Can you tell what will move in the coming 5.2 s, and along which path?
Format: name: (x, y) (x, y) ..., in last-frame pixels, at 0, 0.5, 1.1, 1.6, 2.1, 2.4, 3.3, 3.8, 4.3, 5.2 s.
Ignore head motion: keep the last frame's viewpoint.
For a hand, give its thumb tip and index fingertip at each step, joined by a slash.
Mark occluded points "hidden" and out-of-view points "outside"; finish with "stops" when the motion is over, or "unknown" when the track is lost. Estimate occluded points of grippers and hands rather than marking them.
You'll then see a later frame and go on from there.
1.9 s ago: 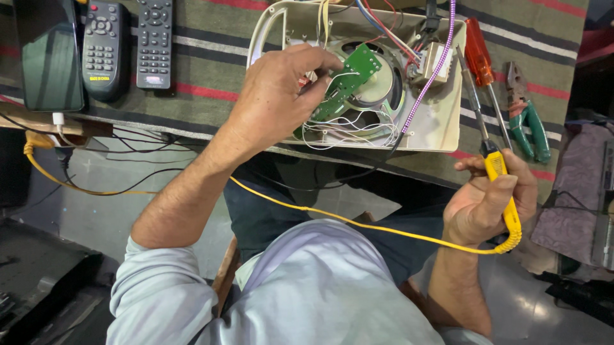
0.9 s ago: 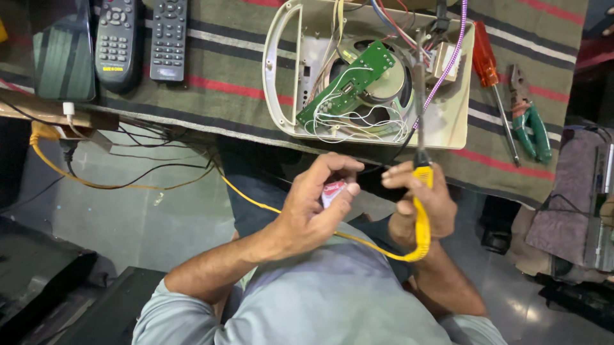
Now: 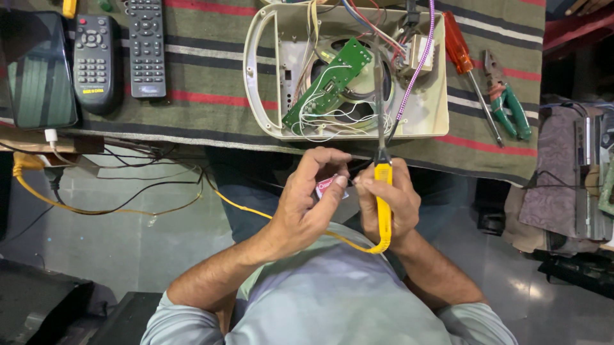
yellow soldering iron: (383, 174) (420, 161) (430, 154) (430, 148) (434, 145) (435, 145) (430, 138) (429, 139) (435, 140) (429, 142)
long green circuit board: (328, 84) (328, 84) (335, 66) (300, 86) (322, 84) (325, 89) (316, 83) (306, 73) (286, 91) (290, 88)
small red and white box: (329, 187) (303, 121) (286, 87) (273, 59) hidden hidden hidden hidden (228, 94) (251, 80)
left hand: (342, 182)/(344, 158) (338, 119)/(336, 92) (348, 76)/(344, 44) (307, 70)/(316, 34) (337, 83)/(336, 47) (341, 91)/(344, 61) (327, 60)/(339, 51) (299, 39)/(316, 23) (264, 80)/(272, 57) (287, 59)/(265, 36)
right hand: (356, 180)/(368, 180) (395, 171)/(403, 166) (407, 167)/(417, 157) (409, 162)/(418, 152) (414, 159)/(422, 149) (414, 159)/(423, 149) (409, 156)/(418, 143) (409, 155)/(418, 144) (414, 156)/(422, 145) (408, 158)/(416, 148)

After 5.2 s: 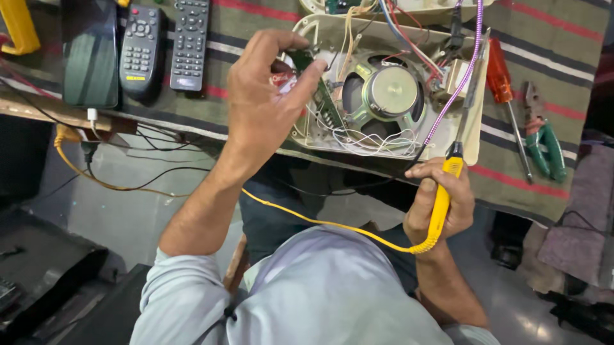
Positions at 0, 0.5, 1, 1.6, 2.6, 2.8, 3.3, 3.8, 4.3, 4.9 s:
yellow soldering iron: (453, 167) (453, 165) (435, 119) (397, 66) (395, 72) (401, 76) (403, 82) (383, 89) (379, 92) (432, 110)
long green circuit board: (320, 96) (327, 87) (329, 87) (337, 84) (334, 87) (333, 88) (330, 89) stops
left hand: (321, 65)/(303, 41) (303, 46)/(310, 20) (306, 55)/(320, 25) (325, 65)/(336, 37) (322, 62)/(336, 33) (315, 57)/(336, 24) (306, 58)/(330, 33) (309, 63)/(329, 41) (309, 64)/(329, 42) (302, 52)/(323, 33)
right hand: (429, 180)/(438, 171) (430, 177)/(440, 169) (388, 140)/(404, 124) (338, 110)/(362, 80) (340, 112)/(360, 87) (356, 107)/(368, 95) (352, 106)/(369, 96) (333, 115)/(350, 104) (335, 127)/(348, 110) (380, 116)/(398, 123)

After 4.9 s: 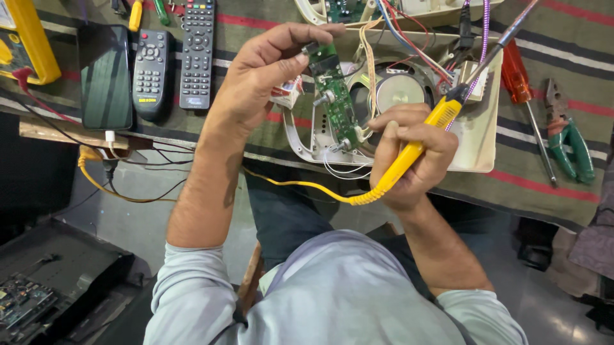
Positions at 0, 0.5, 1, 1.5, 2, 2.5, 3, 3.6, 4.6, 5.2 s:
yellow soldering iron: (443, 114) (445, 136) (438, 124) (439, 120) (439, 121) (436, 113) (424, 115) (422, 119) (432, 121) (425, 122)
small red and white box: (286, 92) (282, 87) (283, 84) (285, 78) (287, 79) (291, 81) (288, 83) (284, 85) (281, 86) (281, 90)
left hand: (307, 62)/(328, 41) (304, 58)/(321, 31) (302, 58)/(322, 30) (302, 53)/(325, 24) (303, 54)/(327, 24) (312, 53)/(332, 25) (306, 54)/(328, 27) (302, 59)/(324, 30) (298, 60)/(320, 31) (297, 62)/(317, 36)
right hand: (390, 122)/(408, 130) (394, 142)/(413, 151) (395, 132)/(407, 139) (398, 128)/(406, 133) (397, 128)/(408, 133) (392, 124)/(402, 128) (382, 130)/(392, 128) (379, 134)/(390, 134) (387, 128)/(399, 132) (380, 135)/(393, 133)

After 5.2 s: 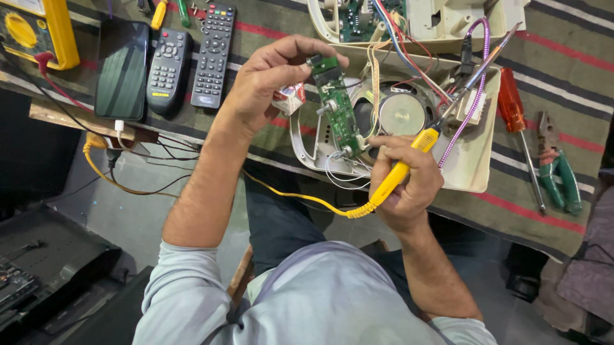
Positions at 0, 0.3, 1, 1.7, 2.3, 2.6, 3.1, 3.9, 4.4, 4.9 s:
yellow soldering iron: (424, 142) (424, 142) (424, 142) (426, 144) (445, 155) (440, 154) (438, 151) (435, 146) (426, 141) (428, 138)
small red and white box: (289, 98) (289, 99) (290, 100) (288, 99) (287, 98) (286, 96) (286, 95) (290, 95) (297, 95) (309, 99)
left hand: (307, 73)/(328, 51) (309, 73)/(329, 55) (309, 75)/(330, 56) (308, 74)/(328, 52) (305, 72)/(326, 51) (305, 70)/(326, 48) (304, 70)/(323, 48) (308, 69)/(328, 46) (322, 58)/(335, 45) (340, 62)/(347, 45)
right hand: (380, 150)/(393, 149) (381, 149)/(392, 149) (381, 150)/(392, 149) (381, 151)/(394, 153) (404, 156)/(414, 164) (402, 157)/(409, 162) (396, 154)/(406, 159) (388, 149)/(403, 154) (379, 152)/(392, 148) (385, 150)/(395, 147)

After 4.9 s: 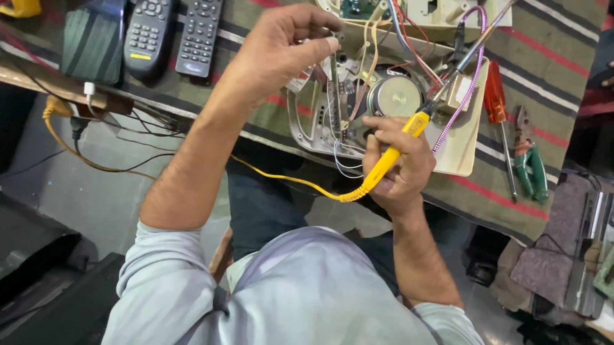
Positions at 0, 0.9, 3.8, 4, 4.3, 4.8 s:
yellow soldering iron: (415, 126) (280, 96) (164, 63) (167, 62) (156, 68) hidden
small red and white box: (298, 80) (239, 174) hidden hidden hidden (134, 177)
left hand: (334, 43)/(341, 27) (267, 163)/(254, 135) (164, 53)/(159, 57) (166, 61)/(165, 56) (145, 68)/(139, 57) (103, 142)/(106, 143)
right hand: (372, 136)/(384, 133) (277, 131)/(239, 94) unknown

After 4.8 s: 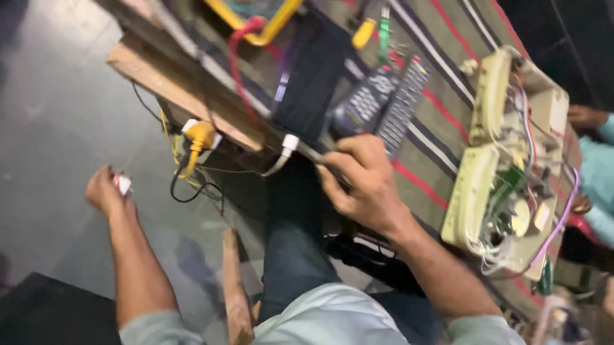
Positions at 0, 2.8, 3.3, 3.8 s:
small red and white box: (122, 184) hidden hidden (396, 144)
right hand: (324, 170)/(329, 160) (475, 245)/(471, 246) (478, 241)/(473, 242) (478, 237)/(475, 238)

